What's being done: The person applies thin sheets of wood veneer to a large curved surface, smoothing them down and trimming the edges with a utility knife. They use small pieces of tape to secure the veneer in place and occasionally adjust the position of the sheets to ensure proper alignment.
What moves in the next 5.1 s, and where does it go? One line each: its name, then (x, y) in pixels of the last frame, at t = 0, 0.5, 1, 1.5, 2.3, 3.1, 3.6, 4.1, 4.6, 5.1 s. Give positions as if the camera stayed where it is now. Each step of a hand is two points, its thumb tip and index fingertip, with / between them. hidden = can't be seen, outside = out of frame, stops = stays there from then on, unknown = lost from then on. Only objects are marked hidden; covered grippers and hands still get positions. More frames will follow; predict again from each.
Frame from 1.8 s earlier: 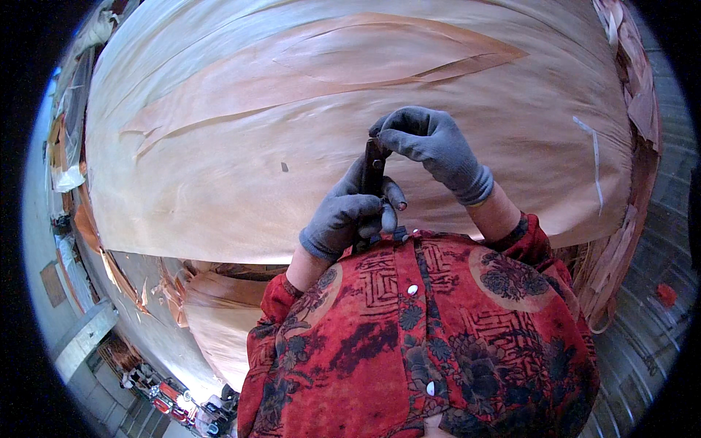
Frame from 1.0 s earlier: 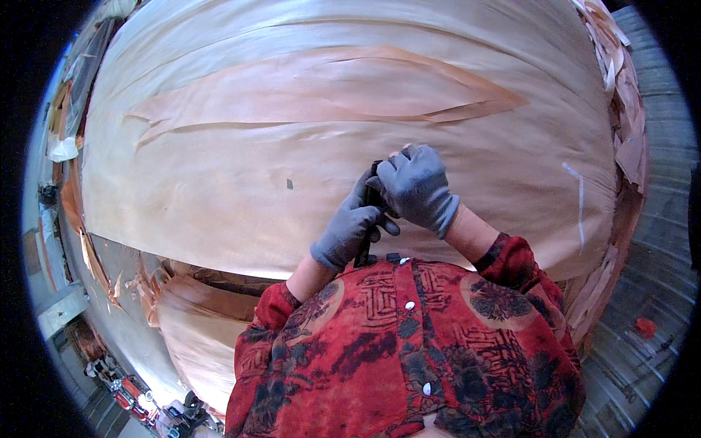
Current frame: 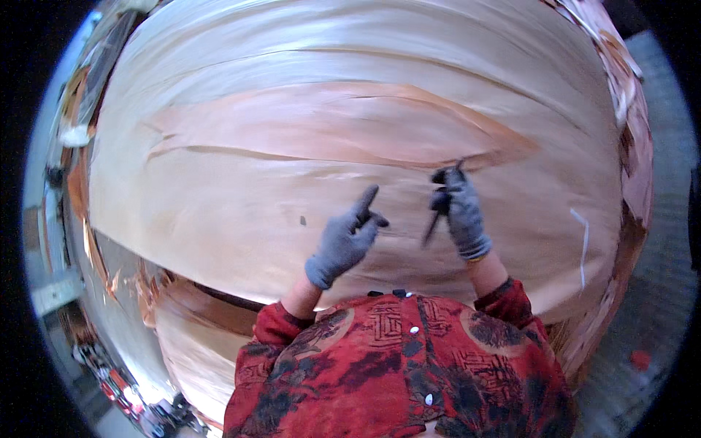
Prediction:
black utility knife: (440, 206) (440, 131) (434, 128) (417, 148) (458, 213) (449, 120) (589, 245) (540, 290) (432, 171) (438, 172)
long veneer strip: (279, 123) (279, 123) (269, 119) (279, 259) (202, 333) hidden hidden hidden hidden hidden
leaf-shaped veneer patch: (392, 124) (392, 124) (392, 124) (394, 128) (402, 155) (403, 158) (356, 163) (397, 133) (407, 131) (404, 131)
cracked veneer scrap: hidden hidden hidden hidden (438, 121) (428, 110) (629, 196) hidden hidden hidden
left hand: (373, 221)/(369, 184) (284, 114)/(262, 67) (255, 102)/(252, 102) (204, 270)/(199, 263) (236, 371)/(240, 377) (353, 129)/(299, 113) (278, 171)/(278, 156) (325, 124)/(325, 119) (338, 125)/(337, 127) (333, 127)/(288, 98)
right hand: (450, 176)/(438, 178) (424, 141)/(441, 130) (422, 142)/(437, 129) (413, 151)/(420, 135) (454, 213)/(465, 200) (442, 118)/(447, 108) (612, 226)/(610, 222) (566, 262)/(562, 262) (414, 164)/(410, 146) (417, 162)/(417, 155)

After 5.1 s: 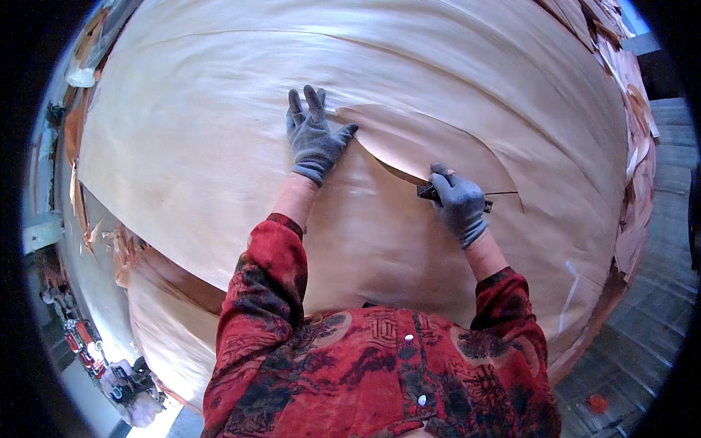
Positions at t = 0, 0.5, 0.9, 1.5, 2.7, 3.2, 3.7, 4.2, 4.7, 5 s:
black utility knife: (451, 198) (452, 199) (450, 196) (470, 200) (514, 261) stops
white tape strip: (571, 293) (571, 293) (571, 293) (571, 293) (571, 293) (570, 268) (569, 307) (566, 302) (567, 303) (564, 308)
left hand: (353, 128)/(312, 86) (356, 125)/(316, 81) (348, 122)/(330, 91) (339, 117)/(329, 83) (319, 111)/(303, 82) (317, 111)/(303, 82) (319, 112)/(305, 82) (321, 114)/(306, 84) stops
right hand: (435, 187)/(437, 180) (438, 190)/(439, 183) (435, 188)/(436, 181) (430, 188)/(433, 183) (569, 269)/(575, 269) (572, 270)/(577, 270) (568, 272)/(569, 272) (568, 283)/(567, 284) (561, 276)/(575, 278) (558, 267)/(561, 270)

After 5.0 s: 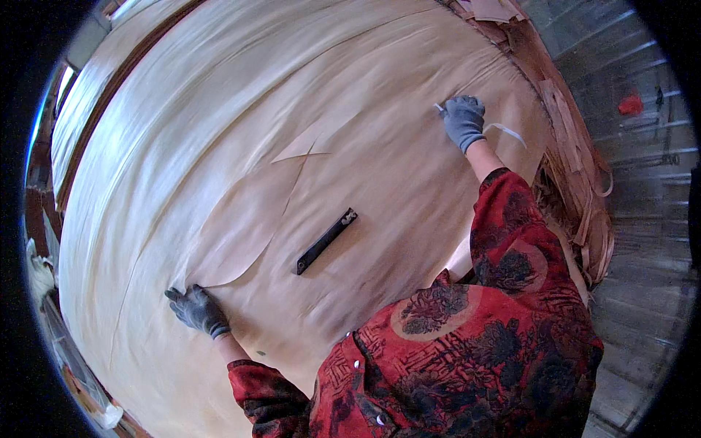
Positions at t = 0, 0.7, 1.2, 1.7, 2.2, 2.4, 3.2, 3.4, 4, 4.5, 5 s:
white tape strip: (490, 126) (514, 129) (543, 152) (584, 143) (306, 221) (285, 233) (275, 225) (277, 215) (297, 182) (299, 183) (377, 166)
right hand: (440, 110)/(447, 108) (541, 115)/(535, 112) (575, 175)/(571, 172) (583, 145)/(579, 141) (308, 227)/(313, 226) (289, 237)/(290, 232) (281, 228)/(280, 229) (305, 221)/(307, 226) (306, 191)/(312, 207) (309, 193)/(314, 206) (361, 149)/(366, 157)

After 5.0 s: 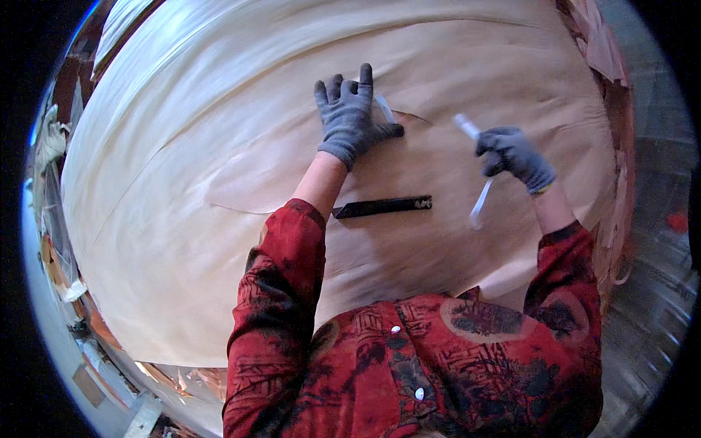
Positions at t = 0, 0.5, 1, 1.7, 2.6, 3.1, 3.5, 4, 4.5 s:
white tape strip: (485, 164) (495, 124) (301, 130) (261, 129) (238, 116) (236, 179) (231, 186) hidden hidden
left hand: (399, 129)/(365, 66) (372, 109)/(335, 74) (281, 208)/(230, 201) (245, 198)/(186, 222) (248, 193)/(194, 200) (242, 197)/(192, 206) (245, 199)/(228, 192) (198, 168)/(179, 163) (220, 140)/(183, 151)
right hand: (484, 141)/(483, 151) (506, 127)/(494, 139) (292, 133)/(304, 137) (249, 160)/(251, 151) (217, 121)/(229, 118) (227, 174)/(232, 165) (228, 174)/(235, 150) (225, 165)/(229, 150) (235, 157)/(235, 158)

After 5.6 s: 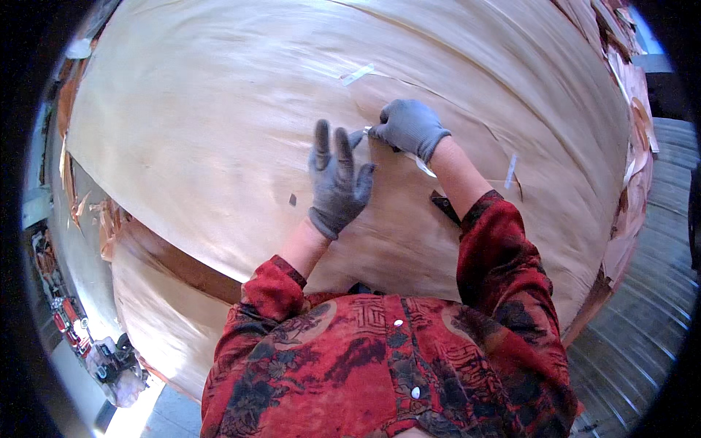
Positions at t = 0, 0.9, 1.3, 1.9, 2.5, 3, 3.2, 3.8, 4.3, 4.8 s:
white tape strip: (403, 151) (482, 132) (477, 131) (485, 155) (485, 210) (474, 221) (469, 202) (447, 189) (428, 179) (518, 174)
left hand: (365, 163)/(344, 125) (385, 156)/(398, 112) (443, 120)/(468, 87) (442, 123)/(457, 119) (471, 202)/(490, 180) (475, 203)/(483, 184) (448, 176)/(457, 155) (406, 192)/(415, 155) stops
right hand: (375, 131)/(388, 129) (473, 114)/(463, 126) (460, 108)/(454, 117) (483, 161)/(481, 174) (484, 182)/(484, 194) (473, 221)/(469, 226) (469, 210)/(468, 208) (412, 154)/(429, 158) (428, 182)/(431, 189) (515, 173)/(505, 188)

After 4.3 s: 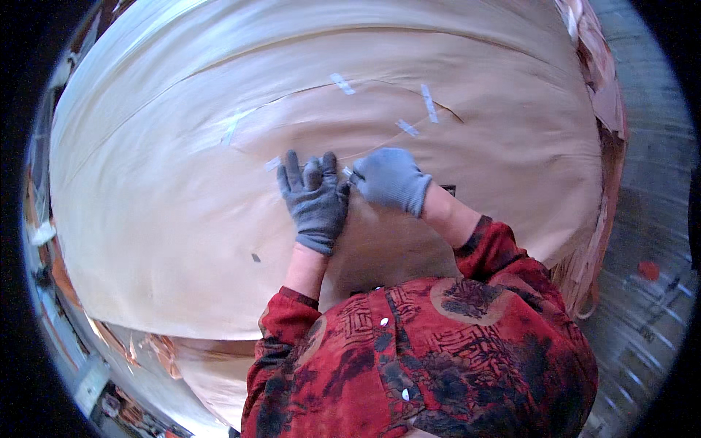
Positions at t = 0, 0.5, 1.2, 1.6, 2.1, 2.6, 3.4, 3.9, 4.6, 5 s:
black utility knife: (448, 191) (448, 191) (448, 191) (448, 191) (448, 191) (408, 190) (490, 294) (497, 339) (551, 320) (563, 319)
white tape strip: (349, 172) (442, 102) hidden hidden (452, 114) (452, 114) (452, 114) hidden hidden hidden
left hand: (345, 182)/(333, 156) (343, 185)/(333, 158) (348, 186)/(334, 158) (345, 184)/(327, 156) (273, 137)/(240, 114) (284, 197)/(240, 181) (262, 198)/(232, 185) (461, 207)/(450, 186) (455, 201)/(453, 182) (516, 190)/(503, 179)
right hand: (357, 171)/(367, 173) (443, 101)/(444, 121) (434, 95)/(453, 64) (386, 105)/(402, 64) (329, 128)/(329, 84) (412, 200)/(412, 167) (476, 280)/(476, 278) (488, 332)/(484, 331) (543, 316)/(539, 314) (555, 315)/(553, 313)

